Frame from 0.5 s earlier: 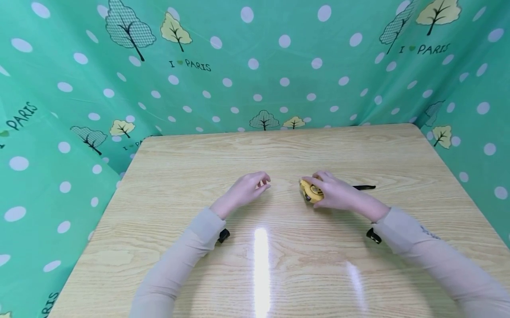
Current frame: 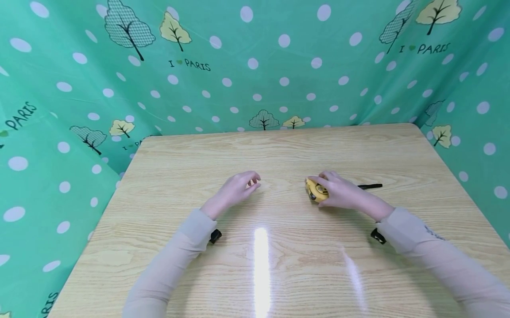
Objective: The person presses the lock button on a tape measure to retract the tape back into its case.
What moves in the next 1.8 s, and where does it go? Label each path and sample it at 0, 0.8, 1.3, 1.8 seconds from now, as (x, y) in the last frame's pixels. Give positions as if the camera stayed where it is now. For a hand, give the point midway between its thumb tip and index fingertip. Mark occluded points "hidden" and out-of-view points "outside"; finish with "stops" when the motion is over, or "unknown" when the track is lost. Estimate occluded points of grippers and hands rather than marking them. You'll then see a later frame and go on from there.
left hand: (257, 183) (246, 184) (242, 185) unknown

